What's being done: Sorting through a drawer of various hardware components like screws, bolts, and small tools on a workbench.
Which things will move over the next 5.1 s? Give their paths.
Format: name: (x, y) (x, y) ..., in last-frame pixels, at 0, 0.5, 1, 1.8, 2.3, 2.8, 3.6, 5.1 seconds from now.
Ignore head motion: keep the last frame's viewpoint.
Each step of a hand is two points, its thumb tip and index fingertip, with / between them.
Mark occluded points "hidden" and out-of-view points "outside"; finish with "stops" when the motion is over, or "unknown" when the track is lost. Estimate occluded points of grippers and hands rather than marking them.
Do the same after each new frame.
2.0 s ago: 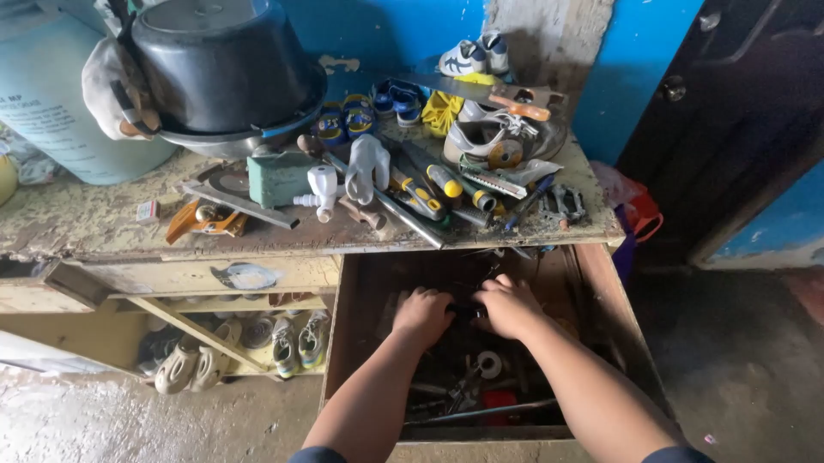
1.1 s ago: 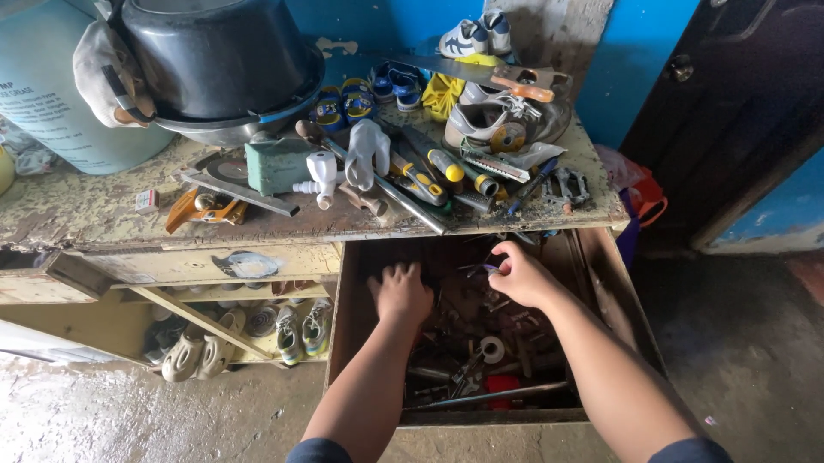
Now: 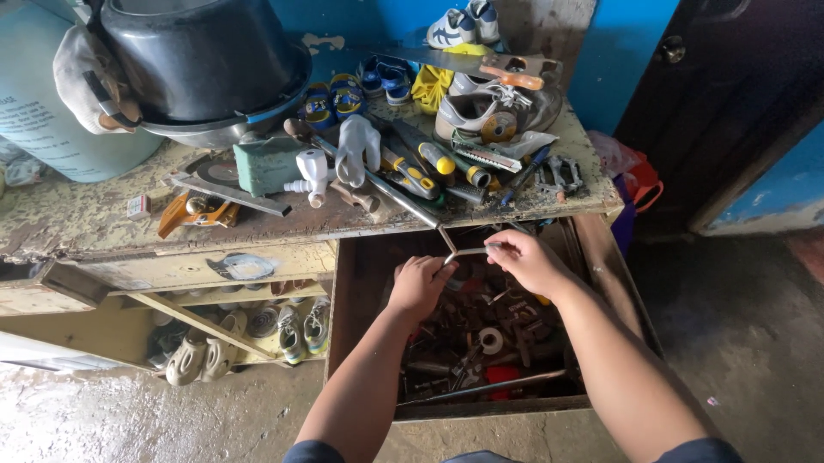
Y-shaped metal socket wrench: (457, 252) (483, 153) (474, 152) (463, 151) stops
metal valve with brass end: hidden hidden hidden hidden (483, 270) (490, 249) (537, 192) (527, 188)
left hand: (454, 266)/(449, 271) (444, 286)/(437, 264) (415, 267)/(417, 256) (418, 264)/(420, 256) (421, 253)/(431, 250) (438, 264)/(439, 256) (447, 272)/(445, 264) (455, 367)/(438, 342)
right hand: (486, 251)/(484, 244) (518, 182)/(524, 166) (466, 170)/(476, 154) (473, 335)/(478, 316) (490, 283)/(485, 258) (498, 266)/(497, 241) (519, 200)/(547, 196) (514, 321)/(516, 306)

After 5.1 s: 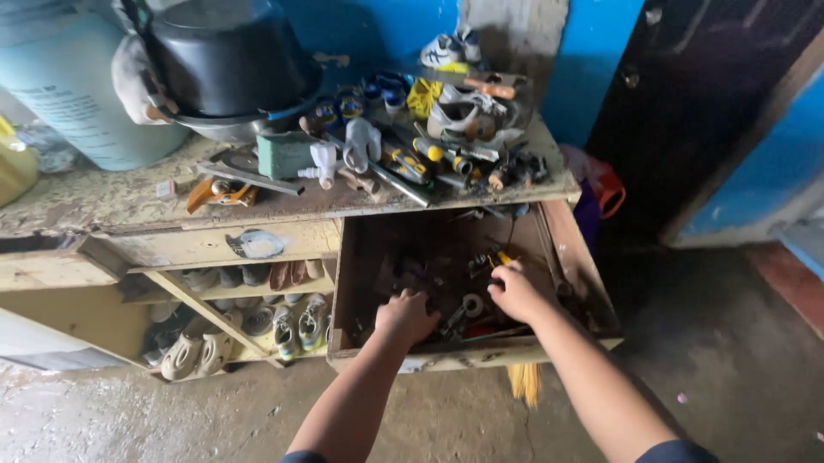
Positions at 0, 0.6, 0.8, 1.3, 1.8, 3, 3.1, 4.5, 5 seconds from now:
grey cutting disc: hidden hidden hidden hidden hidden hidden hidden (525, 164) (477, 143)
L-shaped metal wrench: hidden hidden hidden hidden hidden (460, 266) (460, 265) (448, 259) (445, 254)
left hand: (438, 316)/(424, 300) (420, 332)/(407, 316) (413, 308)/(406, 300) (420, 315)/(415, 301) (422, 308)/(419, 300) (452, 283)/(444, 293) (451, 283)/(443, 293) (442, 274)/(438, 289) (438, 271)/(434, 286)
right hand: (490, 290)/(492, 278) (496, 304)/(497, 283) (501, 299)/(497, 287) (507, 302)/(504, 290) (504, 278)/(506, 271) (510, 266)/(507, 263) (506, 279)/(508, 275) (540, 162)/(545, 154) (486, 164)/(482, 157)

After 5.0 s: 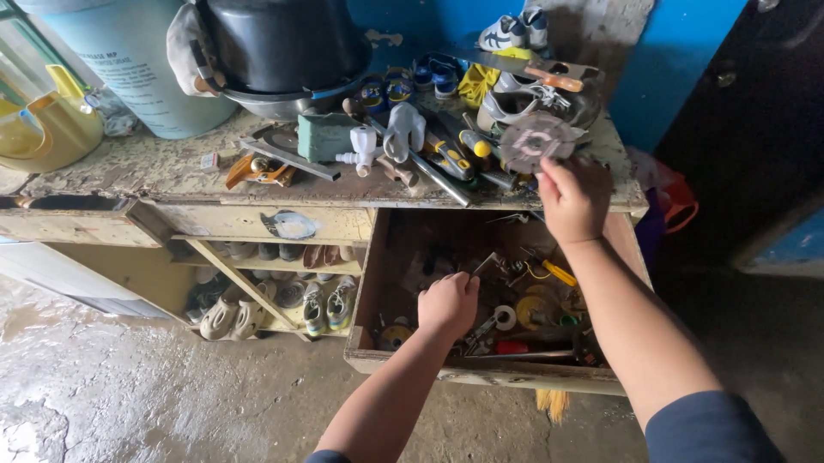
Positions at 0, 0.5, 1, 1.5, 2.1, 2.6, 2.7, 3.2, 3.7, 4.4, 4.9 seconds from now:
grey cutting disc: (536, 141) (454, 179) (437, 136) stops
L-shaped metal wrench: (485, 264) (436, 266) (444, 274) (425, 247) (445, 252) (408, 236) (391, 227) (271, 175) (253, 140) (255, 151) (255, 151)
left hand: (475, 282)/(469, 297) (421, 282)/(413, 295) (423, 285)/(419, 295) (409, 263)/(412, 277) (430, 267)/(431, 270) (381, 253)/(395, 257) (360, 246)/(381, 251) (251, 192)/(271, 194) (227, 146)/(250, 154) (365, 221)/(362, 200) (453, 257)/(450, 251)
right hand: (545, 168)/(542, 160) (456, 196)/(451, 186) (433, 160)/(438, 137) (426, 218)/(424, 215) (453, 246)/(453, 241) (414, 228)/(417, 222) (393, 219)/(399, 213) (347, 205)/(356, 201) (290, 217)/(299, 216) (382, 210)/(387, 214) (450, 239)/(449, 238)

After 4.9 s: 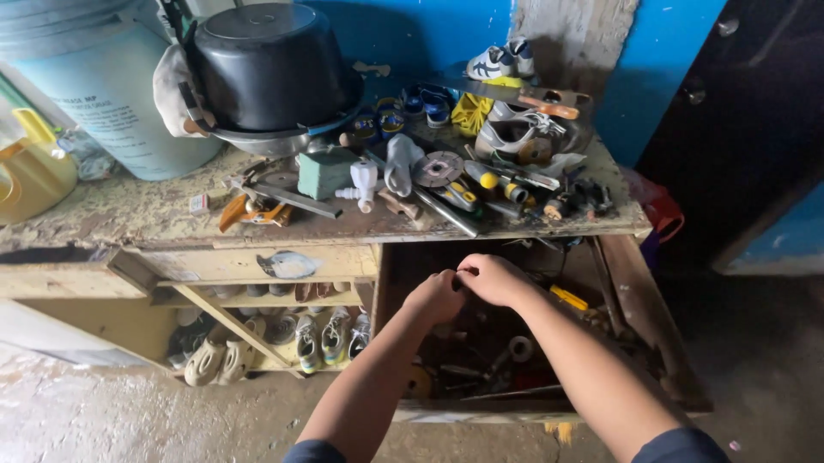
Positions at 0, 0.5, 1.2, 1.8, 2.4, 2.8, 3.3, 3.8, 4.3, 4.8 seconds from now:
brown flap sanding disc: hidden hidden hidden (506, 254) (489, 259) (488, 259) (493, 259) (477, 248) (321, 201) (273, 186)
left hand: (461, 290)/(456, 283) (577, 339)/(562, 333) (607, 320)/(601, 318) (472, 271)/(491, 267) (477, 272)/(482, 272) (477, 271)/(483, 270) (480, 272)/(488, 271) (465, 264)/(474, 270) (314, 224)/(321, 223) (258, 201)/(266, 201)
right hand: (461, 275)/(458, 272) (606, 345)/(598, 339) (624, 314)/(606, 311) (529, 272)/(527, 264) (531, 281)/(534, 260) (533, 275)/(541, 252) (537, 269)/(538, 254) (540, 263)/(538, 249) (486, 246)/(481, 236) (411, 244)/(407, 235)

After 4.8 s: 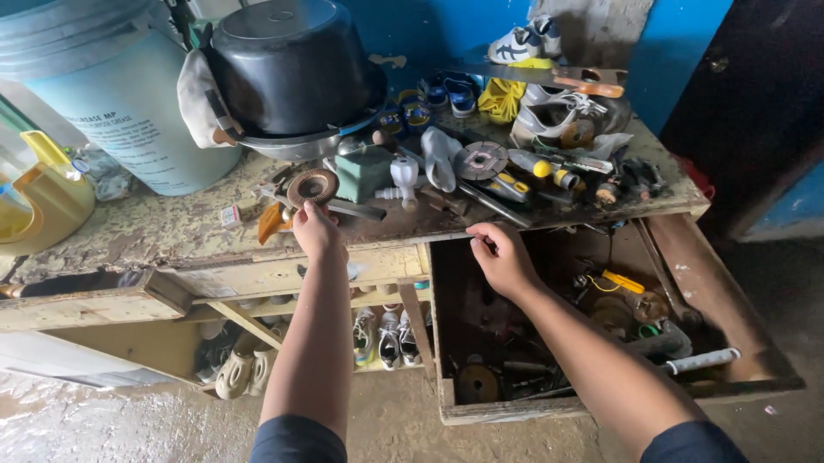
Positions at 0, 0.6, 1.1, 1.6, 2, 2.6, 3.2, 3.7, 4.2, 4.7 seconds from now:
small black knobbly part: hidden hidden hidden hidden hidden hidden hidden (550, 268) (535, 269) (477, 242)
left hand: (306, 204)/(312, 204) (399, 219)/(388, 198) (494, 279)/(492, 273) (474, 325)/(467, 318) (529, 319)/(484, 293) (525, 316)/(475, 294) (519, 311)/(503, 310) (530, 278)/(525, 270) (542, 286)/(516, 255) (489, 243)/(475, 222)
right hand: (473, 240)/(468, 231) (482, 264)/(479, 259) (515, 315)/(505, 315) (545, 308)/(536, 301) (558, 305)/(552, 298) (561, 302)/(555, 296) (558, 306)/(552, 298) (555, 286)/(553, 257) (547, 271)/(545, 268) (547, 282)/(539, 270)

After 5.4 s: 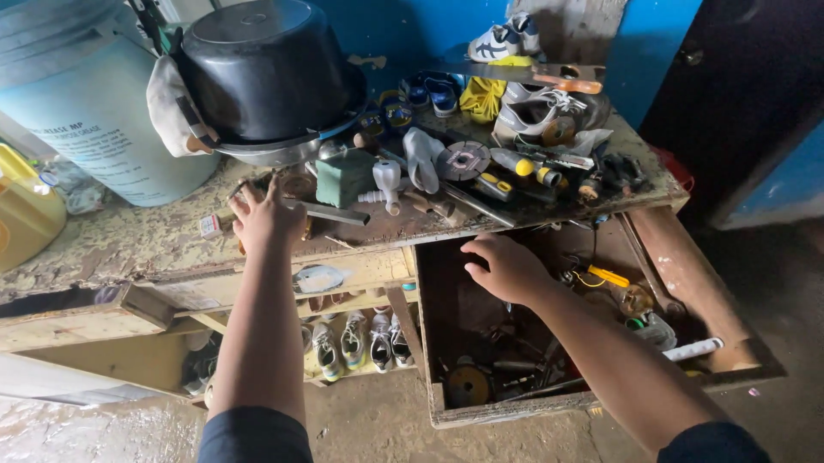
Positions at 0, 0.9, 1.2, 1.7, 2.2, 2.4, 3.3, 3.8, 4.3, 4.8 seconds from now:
small black knobbly part: (251, 193) (255, 215) stops
small metal socket with wires: (570, 277) (570, 277) (577, 282) (546, 262) (539, 270) (534, 265) (307, 196) (296, 181) stops
left hand: (303, 205)/(276, 179) (565, 266)/(552, 255) (588, 295)/(582, 282) (593, 304)/(559, 269) (582, 287)/(555, 258) (573, 275)/(550, 257) (321, 194)/(323, 213) (356, 174)/(326, 145) (554, 268)/(538, 250) (514, 306)/(508, 298)
right hand: (469, 267)/(465, 250) (595, 270)/(591, 263) (611, 286)/(607, 296) (587, 251)/(582, 254) (571, 258)/(568, 262) (571, 260)/(566, 260) (425, 243)/(422, 240) (482, 268)/(479, 266) (550, 303)/(544, 297) (571, 302)/(566, 301)

